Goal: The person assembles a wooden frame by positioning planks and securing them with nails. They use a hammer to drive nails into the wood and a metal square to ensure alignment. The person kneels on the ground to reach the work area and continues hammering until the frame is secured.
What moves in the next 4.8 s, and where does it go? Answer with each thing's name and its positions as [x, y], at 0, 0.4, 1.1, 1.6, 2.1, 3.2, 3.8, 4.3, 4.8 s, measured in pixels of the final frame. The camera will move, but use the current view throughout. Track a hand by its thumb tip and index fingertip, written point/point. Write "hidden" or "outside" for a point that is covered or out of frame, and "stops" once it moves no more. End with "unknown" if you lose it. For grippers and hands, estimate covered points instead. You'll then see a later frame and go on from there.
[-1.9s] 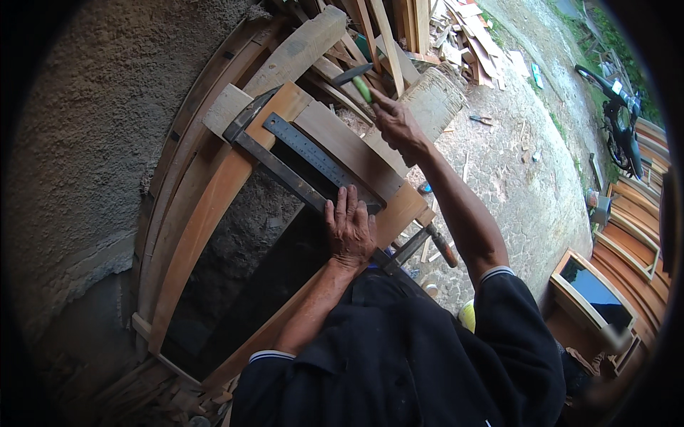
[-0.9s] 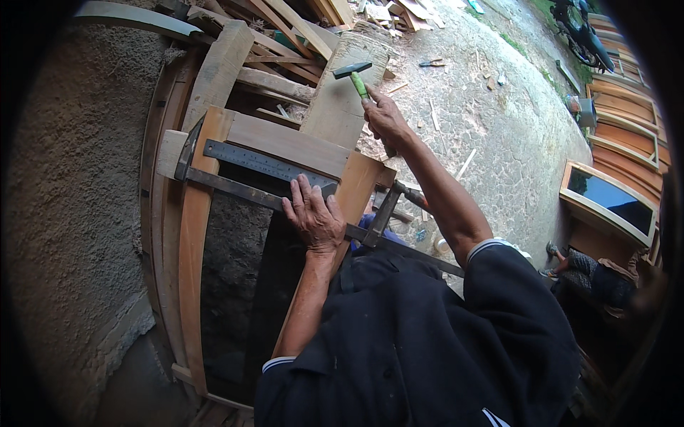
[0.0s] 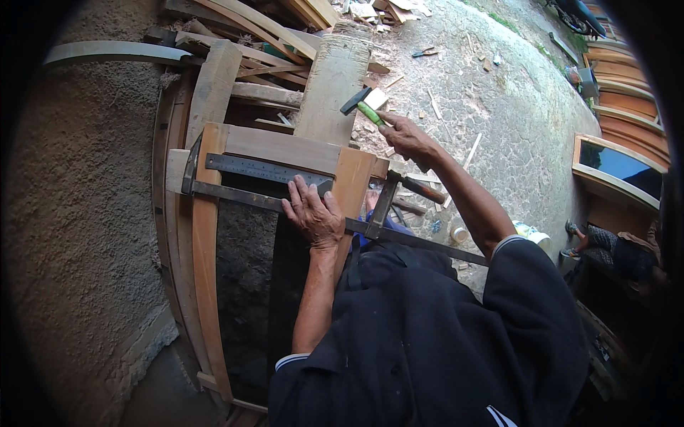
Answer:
green-handled hammer: [373, 115] [379, 133] [378, 140] [377, 141] [377, 141] [377, 136] [374, 114] [353, 90] [347, 86]
right hand: [379, 129]/[373, 114] [393, 143]/[382, 129] [392, 149]/[379, 134] [392, 150]/[380, 134] [390, 149]/[378, 133] [391, 145]/[379, 132] [381, 129]/[379, 110] [346, 103]/[355, 82] [341, 94]/[350, 80]

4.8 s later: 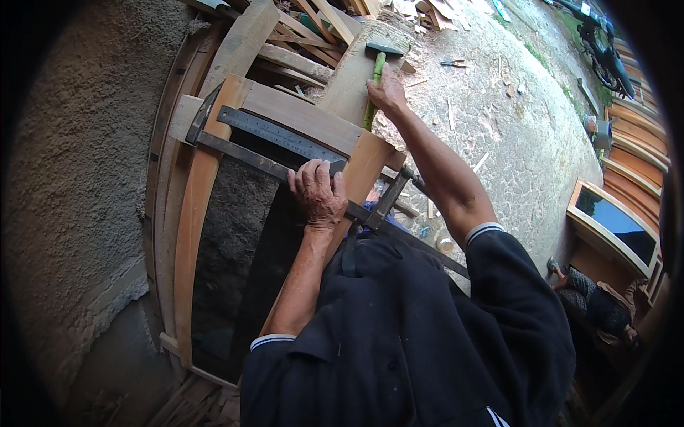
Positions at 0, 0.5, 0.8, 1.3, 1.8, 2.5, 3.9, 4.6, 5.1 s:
left hand: [337, 174]/[327, 163] [339, 175]/[327, 163] [337, 176]/[325, 164] [335, 173]/[321, 162] [333, 177]/[320, 167] [335, 176]/[322, 168] [322, 172]/[309, 164] [344, 201]/[322, 178] [330, 182]/[314, 157]
right hand: [370, 80]/[382, 69] [367, 79]/[391, 63] [366, 79]/[392, 62] [365, 79]/[388, 62] [365, 79]/[388, 63] [366, 78]/[390, 63] [365, 79]/[389, 62] [458, 138]/[461, 128] [528, 291]/[538, 284]

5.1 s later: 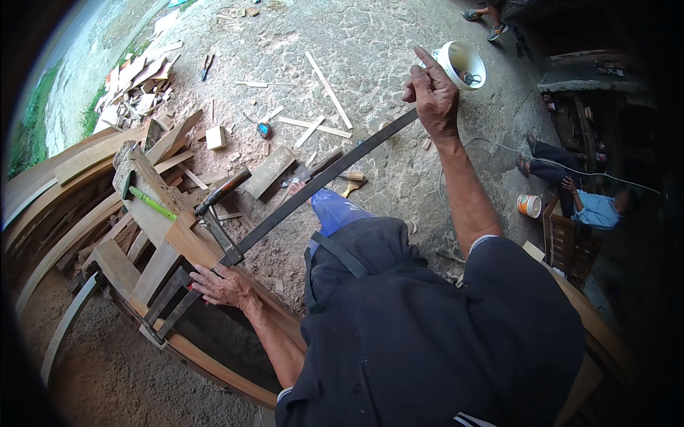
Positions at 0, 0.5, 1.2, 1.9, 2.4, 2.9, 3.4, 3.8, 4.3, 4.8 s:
left hand: [216, 263]/[195, 267] [296, 244]/[273, 234] [374, 245]/[361, 241] [316, 177]/[311, 177] [316, 163]/[312, 161] [332, 140]/[329, 139] [344, 144]/[351, 143] [341, 139]/[351, 138] [335, 130]/[347, 123] [334, 130]/[344, 121]
right hand: [411, 71]/[409, 51] [422, 186]/[420, 178] [389, 174]/[386, 170] [364, 149]/[359, 144] [361, 152]/[358, 145] [359, 143]/[360, 140] [362, 139]/[367, 140] [356, 141]/[360, 142] [348, 140]/[346, 136] [350, 139]/[349, 134]

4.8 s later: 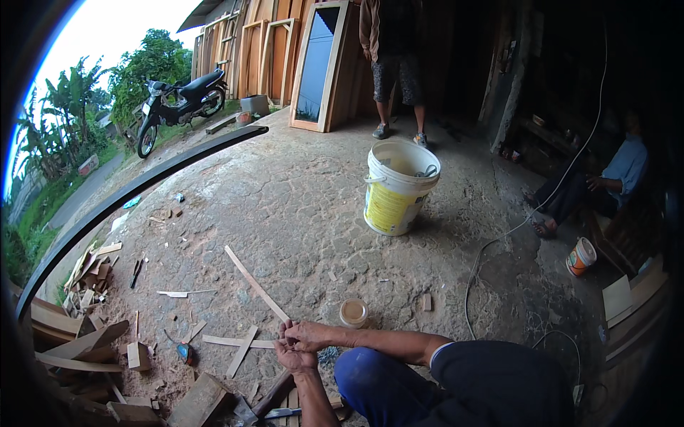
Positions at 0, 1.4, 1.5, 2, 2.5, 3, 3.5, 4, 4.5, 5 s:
handful of small nails: hidden [301, 343] [301, 344] [297, 348] [288, 358] [291, 359] [295, 360] [298, 361] hidden hidden
left hand: [272, 342]/[282, 324] [264, 349]/[281, 314] [263, 350]/[280, 315] [262, 357]/[279, 321] [253, 366]/[268, 330] unknown
right hand: [295, 349]/[292, 342] [299, 333]/[297, 333] [300, 333]/[294, 331] [303, 333]/[296, 331] [330, 353]/[326, 349] [332, 355]/[333, 350] [324, 342]/[332, 344] [304, 335]/[310, 336] [280, 346]/[279, 345] [253, 357]/[251, 358]

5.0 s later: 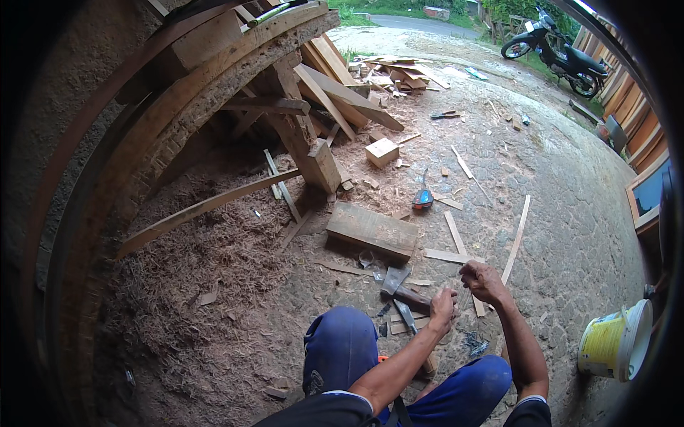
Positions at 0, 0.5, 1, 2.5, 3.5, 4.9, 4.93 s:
green-handled hammer: [269, 13] [269, 13] [269, 13] [285, 21] outside outside outside
left hand: [448, 285]/[454, 291] [437, 280]/[449, 288] [484, 356]/[486, 350] [146, 61]/[152, 65] [232, 40]/[234, 48] [235, 52]/[238, 59] [235, 51]/[238, 59]
right hand: [465, 275]/[462, 273] [451, 265]/[449, 265] [518, 339]/[517, 324] [281, 45]/[301, 42] outside outside outside

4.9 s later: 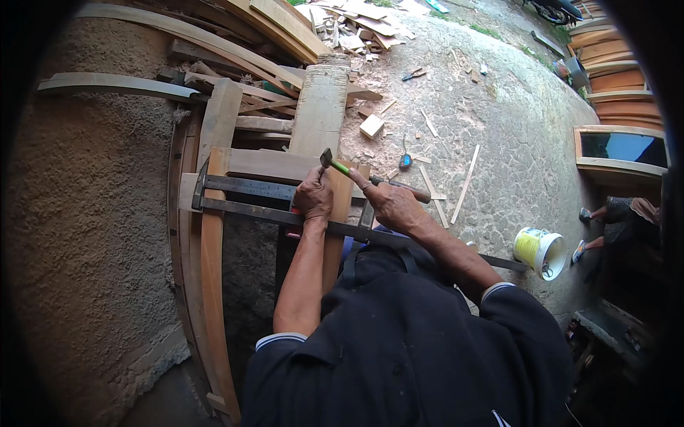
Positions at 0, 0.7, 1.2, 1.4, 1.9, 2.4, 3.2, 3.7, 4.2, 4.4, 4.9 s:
green-handled hammer: [345, 171] [346, 164] [347, 162] [342, 168] [339, 165] [358, 165] [410, 175] [393, 165] [349, 169] [344, 163] [343, 166]
metal try square with red handle: [262, 189] [262, 189] [258, 184] [258, 183] [269, 169] [260, 155] [317, 90] [323, 90] stops
left hand: [325, 169]/[323, 168] [314, 132]/[305, 143] [277, 184]/[267, 202] [268, 181]/[268, 195] [269, 171]/[274, 178] [253, 157]/[258, 161] [312, 88]/[311, 97] [318, 103]/[310, 115] [323, 133]/[308, 148] stops
right hand: [376, 198]/[353, 168] [378, 194]/[359, 163] [373, 192]/[360, 158] [367, 195]/[354, 164] [358, 194]/[350, 162] [366, 191]/[365, 161] [408, 202]/[415, 175] [402, 199]/[403, 169] [380, 199]/[358, 169] stops

